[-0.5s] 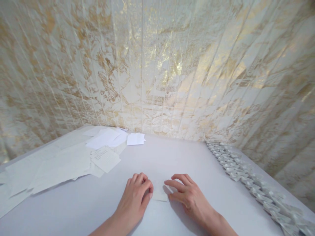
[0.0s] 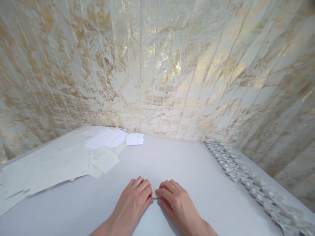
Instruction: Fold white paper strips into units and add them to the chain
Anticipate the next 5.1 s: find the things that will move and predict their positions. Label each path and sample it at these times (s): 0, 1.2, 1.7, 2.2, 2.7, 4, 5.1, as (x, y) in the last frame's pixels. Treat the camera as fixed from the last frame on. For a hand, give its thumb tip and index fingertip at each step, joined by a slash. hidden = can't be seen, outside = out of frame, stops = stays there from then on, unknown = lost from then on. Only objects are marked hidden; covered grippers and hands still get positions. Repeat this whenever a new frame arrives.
small white folded paper: (155, 196) (161, 186) (162, 189) (163, 188) (163, 187) (164, 190) (165, 192)
left hand: (150, 197)/(150, 200) (165, 191)/(163, 198) (165, 186)/(161, 198) (165, 188)/(163, 201) (164, 189)/(158, 194) (163, 188)/(162, 194) (165, 193)/(160, 195)
right hand: (162, 199)/(156, 197) (168, 186)/(167, 194) (163, 186)/(163, 190) (165, 185)/(164, 191) (166, 184)/(164, 189) (164, 187)/(160, 189) (165, 186)/(168, 197)

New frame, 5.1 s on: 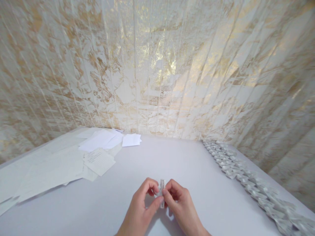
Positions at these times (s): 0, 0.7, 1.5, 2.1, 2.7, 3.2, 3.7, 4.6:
small white folded paper: (162, 193) (160, 191) (163, 186) (164, 187) (166, 190) (166, 196) (162, 190) (162, 192)
left hand: (161, 193)/(157, 196) (164, 194)/(161, 197) (164, 193)/(159, 194) (165, 193)/(160, 197) (166, 198)/(164, 189) (162, 190)/(162, 187) (162, 189)/(160, 193) (161, 191)/(157, 196)
right hand: (161, 186)/(165, 198) (160, 188)/(163, 196) (161, 191)/(160, 189) (164, 193)/(161, 188) (168, 194)/(161, 188) (167, 192)/(155, 194) (163, 186)/(162, 191) (161, 187)/(165, 196)

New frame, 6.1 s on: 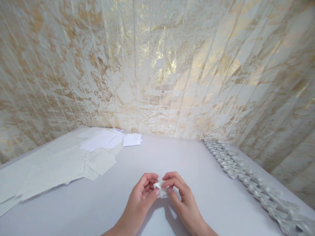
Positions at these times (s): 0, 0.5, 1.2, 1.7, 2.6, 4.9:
small white folded paper: (161, 190) (161, 191) (160, 195) (162, 192) (164, 193) (159, 180)
left hand: (161, 187)/(158, 180) (161, 191)/(162, 187) (158, 190)/(160, 192) (162, 187)/(159, 202) (163, 190)/(159, 208) (159, 184)/(155, 193)
right hand: (167, 189)/(163, 192) (166, 191)/(163, 194) (164, 191)/(162, 194) (163, 186)/(168, 196) (166, 182)/(169, 190) (184, 167)/(172, 172)

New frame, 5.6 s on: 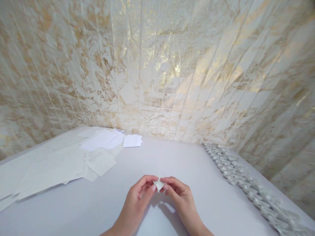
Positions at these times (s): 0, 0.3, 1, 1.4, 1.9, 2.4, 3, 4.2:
small white folded paper: (158, 185) (160, 188) (159, 191) (159, 192) (160, 190) (161, 192) (160, 189) (158, 193)
left hand: (156, 184)/(158, 182) (156, 183)/(157, 185) (157, 186)/(154, 194) (155, 187)/(153, 187) (161, 188)/(155, 199) (160, 190)/(155, 199) (157, 187)/(152, 199) (160, 182)/(152, 199)
right hand: (163, 185)/(160, 183) (161, 189)/(158, 187) (162, 187)/(164, 188) (162, 187)/(161, 182) (158, 190)/(159, 191) (161, 184)/(162, 192) (159, 187)/(161, 194) (165, 196)/(158, 196)

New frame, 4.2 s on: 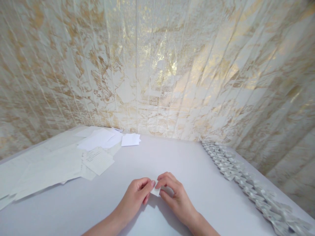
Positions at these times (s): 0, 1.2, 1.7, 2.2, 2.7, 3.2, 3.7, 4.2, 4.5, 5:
small white folded paper: (156, 190) (158, 187) (157, 187) (156, 185) (154, 183) (155, 183) (157, 186) (157, 188) (155, 185) (156, 189)
left hand: (157, 179)/(150, 196) (160, 184)/(157, 198) (160, 183)/(155, 198) (160, 184)/(156, 194) (156, 183)/(155, 183) (156, 183)/(154, 185) (158, 187)/(157, 184) (158, 184)/(156, 187) (160, 186)/(154, 191) (160, 190)/(152, 200)
right hand: (163, 192)/(156, 193) (159, 184)/(159, 183) (160, 182)/(158, 182) (160, 182)/(159, 185) (156, 187)/(155, 183) (157, 186)/(155, 182) (162, 185)/(157, 186) (161, 188)/(155, 192) (160, 185)/(158, 181) (158, 183)/(160, 190)

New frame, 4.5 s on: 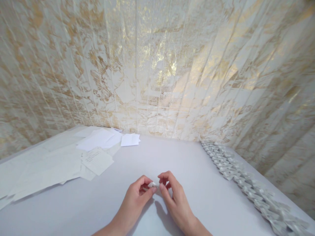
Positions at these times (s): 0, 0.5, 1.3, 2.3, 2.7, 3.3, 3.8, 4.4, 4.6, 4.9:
left hand: (159, 186)/(154, 191) (160, 190)/(152, 200) (154, 189)/(156, 186) (155, 184)/(152, 187) (154, 183)/(149, 188) (156, 181)/(151, 195) (154, 184)/(148, 196) (159, 186)/(153, 197) stops
right hand: (160, 185)/(158, 181) (157, 183)/(160, 190) (161, 179)/(157, 181) (157, 185)/(158, 180) (156, 186)/(158, 181) (162, 190)/(155, 191) (155, 189)/(156, 195) (158, 185)/(159, 179) (157, 186)/(159, 181) (158, 185)/(157, 184)

